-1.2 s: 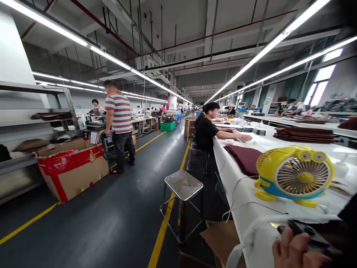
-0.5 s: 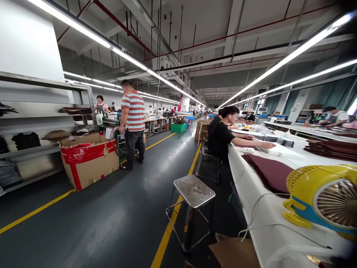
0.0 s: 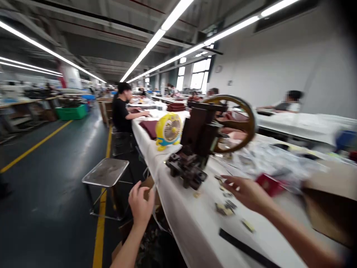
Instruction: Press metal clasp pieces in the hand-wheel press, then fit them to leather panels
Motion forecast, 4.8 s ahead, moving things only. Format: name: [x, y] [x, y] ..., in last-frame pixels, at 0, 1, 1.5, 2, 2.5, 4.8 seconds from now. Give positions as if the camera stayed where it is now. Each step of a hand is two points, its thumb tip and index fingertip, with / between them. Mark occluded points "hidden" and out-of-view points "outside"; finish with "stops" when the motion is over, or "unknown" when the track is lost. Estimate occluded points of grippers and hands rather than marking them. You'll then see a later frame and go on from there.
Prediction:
small metal clasp piece: hidden [223, 206] [222, 209] [215, 201] [206, 192] hidden
left hand: [154, 187]/[152, 187] [181, 169]/[178, 166] [193, 175]/[191, 173] [281, 232]/[268, 209] [206, 192]/[206, 189] unknown
right hand: [222, 182]/[220, 179] [227, 204]/[221, 201] [227, 210]/[221, 207] unknown

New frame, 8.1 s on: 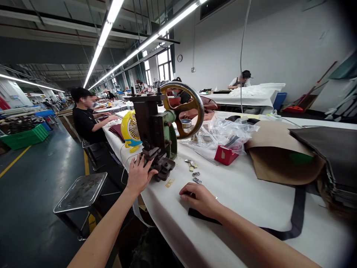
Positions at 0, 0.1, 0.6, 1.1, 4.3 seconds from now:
left hand: [156, 169]/[154, 157] [155, 167]/[154, 157] [158, 163]/[154, 155] [156, 166]/[152, 155] [122, 218]/[122, 222]
right hand: [184, 196]/[180, 196] [184, 196]/[180, 196] [183, 197]/[180, 197] [183, 196]/[180, 197] [196, 173]/[194, 175]

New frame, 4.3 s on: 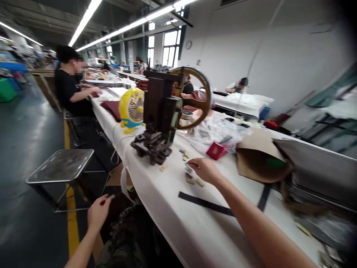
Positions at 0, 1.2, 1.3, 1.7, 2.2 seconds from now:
small metal clasp piece: [187, 163] [176, 172] [171, 170] [147, 142] hidden
left hand: [111, 195]/[111, 199] [174, 173]/[175, 170] [169, 171]/[171, 168] [148, 148]/[150, 145] [152, 149]/[153, 142]

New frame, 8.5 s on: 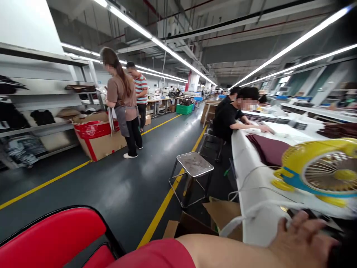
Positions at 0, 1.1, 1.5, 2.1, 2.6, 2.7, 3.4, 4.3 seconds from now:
small gold clasp plate: hidden hidden hidden outside outside hidden hidden [353, 258]

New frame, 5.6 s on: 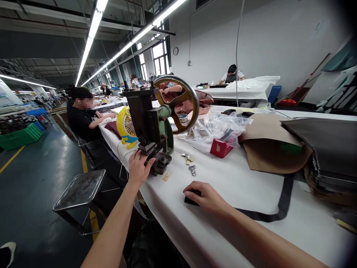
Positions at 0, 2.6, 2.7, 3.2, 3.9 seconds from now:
left hand: [152, 160]/[150, 152] [148, 155]/[148, 155] [145, 155]/[145, 156] [126, 203]/[126, 203] [196, 175]/[195, 173]
right hand: [186, 193]/[184, 195] [172, 96]/[173, 79] [176, 102]/[174, 92] [186, 166]/[186, 166] [192, 162]/[191, 164]

